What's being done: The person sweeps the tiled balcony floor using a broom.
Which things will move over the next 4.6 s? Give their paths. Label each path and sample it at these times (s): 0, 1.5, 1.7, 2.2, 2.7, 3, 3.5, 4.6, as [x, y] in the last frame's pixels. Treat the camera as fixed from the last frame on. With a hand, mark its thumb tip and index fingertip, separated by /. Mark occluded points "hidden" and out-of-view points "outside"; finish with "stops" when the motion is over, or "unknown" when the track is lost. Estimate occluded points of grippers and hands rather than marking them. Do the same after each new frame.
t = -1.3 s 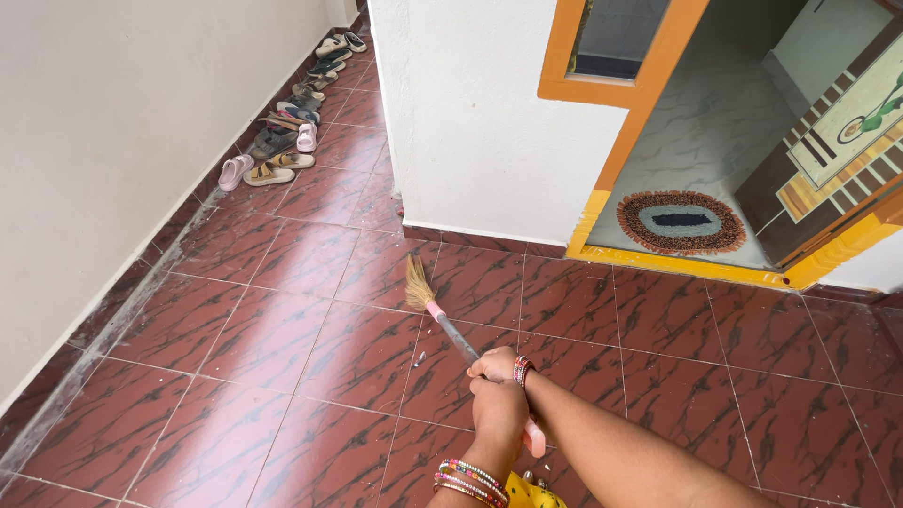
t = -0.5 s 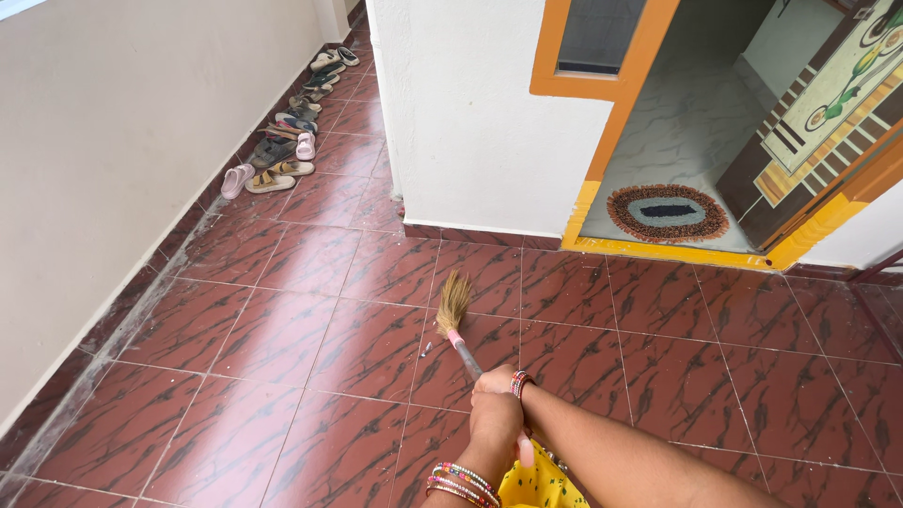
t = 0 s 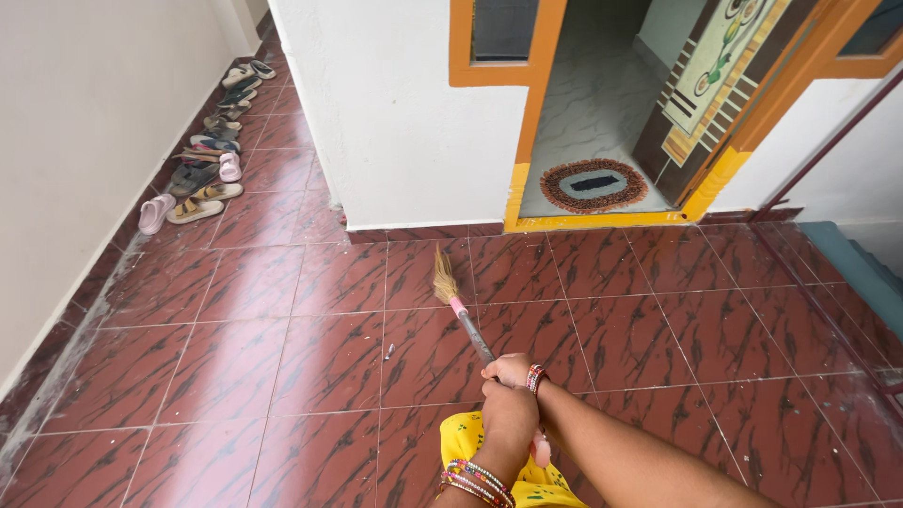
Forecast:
grass broom with grey and pink handle: [468, 326] [526, 368] [560, 392] [557, 424] [539, 418] [564, 415] [554, 441] [563, 396]
left hand: [520, 389]/[497, 386] [591, 444]/[568, 444] [614, 470]/[601, 469] [629, 504]/[621, 507] [635, 498]/[611, 499] [651, 499]/[623, 497] outside [632, 506]/[614, 499]
right hand: [485, 371]/[488, 375] [537, 421]/[542, 422] [560, 443]/[563, 443] [561, 472]/[563, 468] [557, 463]/[560, 460] [572, 462]/[576, 458] [576, 495]/[576, 488] [574, 462]/[575, 463]

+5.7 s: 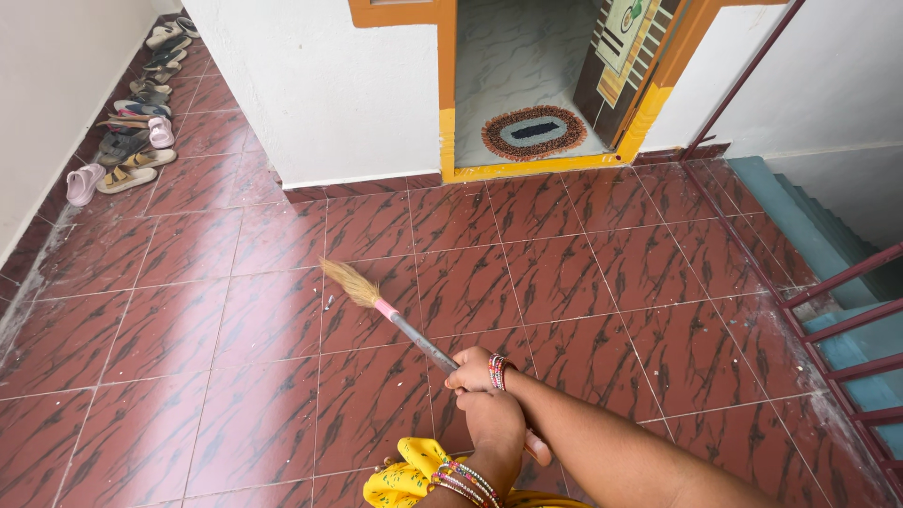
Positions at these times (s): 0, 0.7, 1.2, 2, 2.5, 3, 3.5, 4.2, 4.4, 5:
grass broom with grey and pink handle: [409, 332] [492, 358] [469, 354] [617, 426] [596, 391] [573, 374] [520, 413] [512, 387] [547, 382] [523, 401]
left hand: [495, 391]/[480, 399] [530, 427]/[524, 434] [523, 468]/[504, 463] [595, 492]/outside [618, 481]/[608, 483] [596, 489]/[613, 507] [555, 505]/outside outside [591, 503]/outside [574, 504]/outside
right hand: [449, 383]/[453, 382] [499, 411]/[500, 410] [483, 420]/[488, 423] [591, 467]/[590, 469] [587, 451]/[587, 450] [572, 448]/[571, 442] [534, 477]/[529, 473] [538, 460]/[541, 462] [558, 453]/[561, 454] [541, 470]/[544, 467]

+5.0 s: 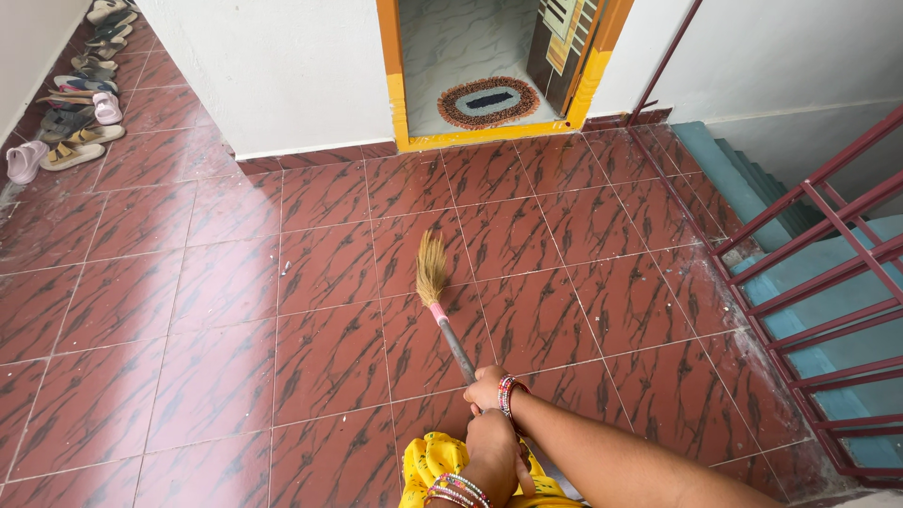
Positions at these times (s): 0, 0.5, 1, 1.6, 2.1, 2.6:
grass broom with grey and pink handle: [450, 336] [451, 297] [455, 300] [425, 305] [465, 328] [437, 336]
left hand: [492, 416]/[509, 427] [483, 369]/[497, 379] [487, 329]/[493, 331] [496, 368]/[489, 372] [516, 387]/[521, 389] [500, 393]/[514, 395]
right hand: [468, 397]/[471, 394] [459, 348]/[462, 348] [460, 331]/[465, 333] [451, 351]/[452, 353] [480, 369]/[483, 368] [461, 383]/[465, 381]

